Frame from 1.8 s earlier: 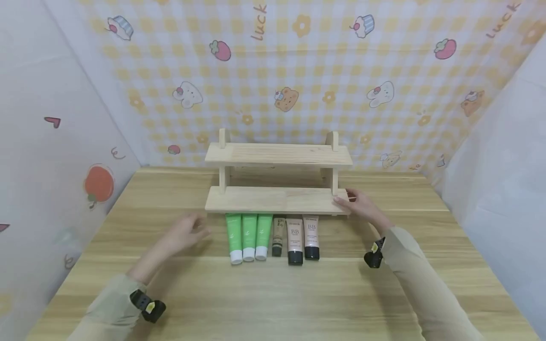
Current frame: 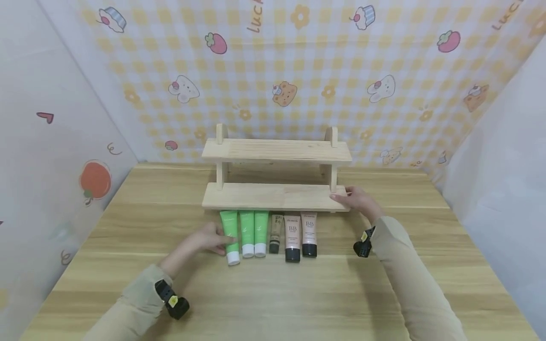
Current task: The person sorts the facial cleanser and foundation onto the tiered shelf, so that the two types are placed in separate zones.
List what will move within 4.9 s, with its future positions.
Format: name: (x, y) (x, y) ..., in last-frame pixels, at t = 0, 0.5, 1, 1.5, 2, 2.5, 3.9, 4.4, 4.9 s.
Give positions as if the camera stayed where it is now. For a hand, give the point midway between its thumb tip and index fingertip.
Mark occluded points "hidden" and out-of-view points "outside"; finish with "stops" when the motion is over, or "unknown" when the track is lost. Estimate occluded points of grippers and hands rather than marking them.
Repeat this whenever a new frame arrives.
green facial cleanser tube: (231, 237) (226, 241) (233, 241) (247, 229) (259, 221) (272, 213) (289, 183) (295, 169) (300, 152)
left hand: (228, 245) (221, 249) (226, 249) (241, 237) (254, 228) (267, 218) (284, 192) (290, 175) (295, 159)

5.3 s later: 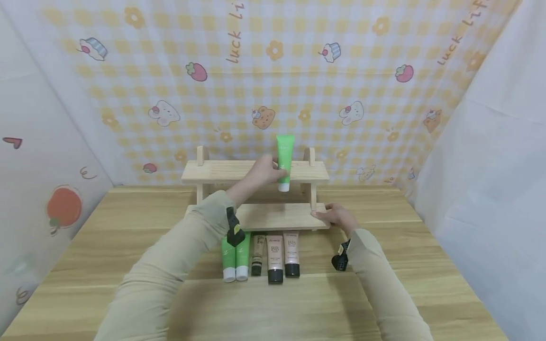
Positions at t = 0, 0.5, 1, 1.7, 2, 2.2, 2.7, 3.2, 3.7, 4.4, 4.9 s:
green facial cleanser tube: (285, 162) (290, 148) (299, 148) stops
left hand: (282, 170) (287, 154) (296, 153) (296, 158) (292, 163) (287, 167) (268, 183) (253, 195) (236, 213) (224, 227) (221, 242)

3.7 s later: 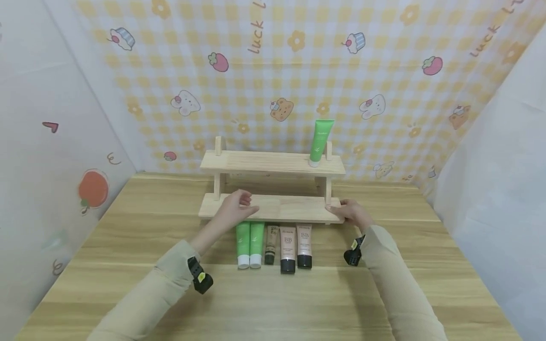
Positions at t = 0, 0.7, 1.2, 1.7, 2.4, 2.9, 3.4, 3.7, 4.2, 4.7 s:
green facial cleanser tube: (243, 244) (243, 244) (243, 244) (245, 244) (247, 243) (244, 246) (241, 251) (240, 254) (245, 248) (252, 236)
left hand: (251, 202) (239, 215) (237, 229) (239, 240) (242, 247) (241, 251) (235, 258) (234, 260) (239, 256) (245, 243)

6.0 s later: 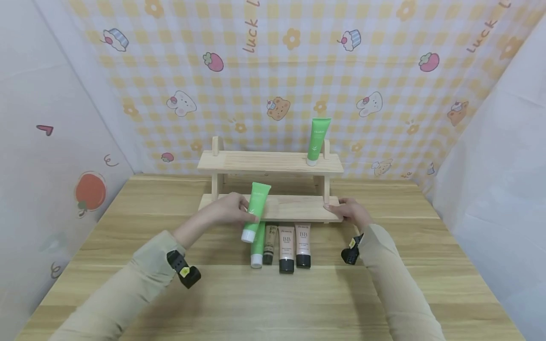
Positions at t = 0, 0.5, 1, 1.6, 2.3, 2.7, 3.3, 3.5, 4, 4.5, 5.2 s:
green facial cleanser tube: (255, 211) (256, 199) (258, 189) (261, 171) (268, 154) (270, 143) stops
left hand: (249, 216) (250, 205) (252, 195) (257, 177) (263, 159) (266, 148) (269, 142) (268, 141) (270, 147) (267, 149) (263, 163)

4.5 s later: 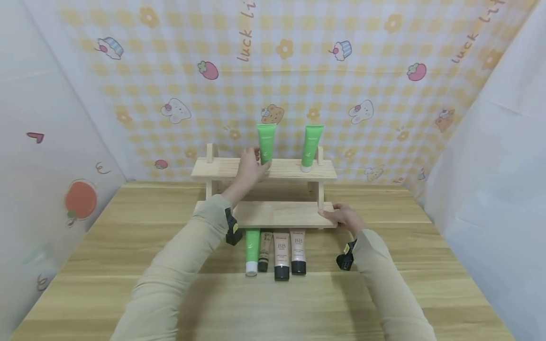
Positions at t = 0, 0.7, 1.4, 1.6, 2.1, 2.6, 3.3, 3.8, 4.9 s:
green facial cleanser tube: (252, 252) (252, 252) (252, 252) (252, 252) (252, 252) (252, 252) (253, 252) (254, 252) (237, 257)
left hand: (261, 156) (257, 169) (248, 193) (246, 200) (244, 220) (245, 239) (251, 246) (253, 253) (232, 263)

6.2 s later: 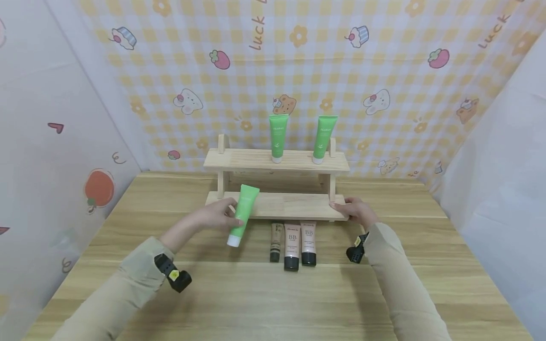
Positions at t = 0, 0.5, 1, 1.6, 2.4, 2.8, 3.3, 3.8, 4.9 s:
green facial cleanser tube: (242, 215) (240, 197) (236, 183) (232, 161) (232, 133) (255, 133) (256, 148) (239, 140) (235, 136)
left hand: (237, 219) (235, 200) (230, 183) (227, 164) (227, 136) (232, 130) (253, 145) (234, 138) (240, 136)

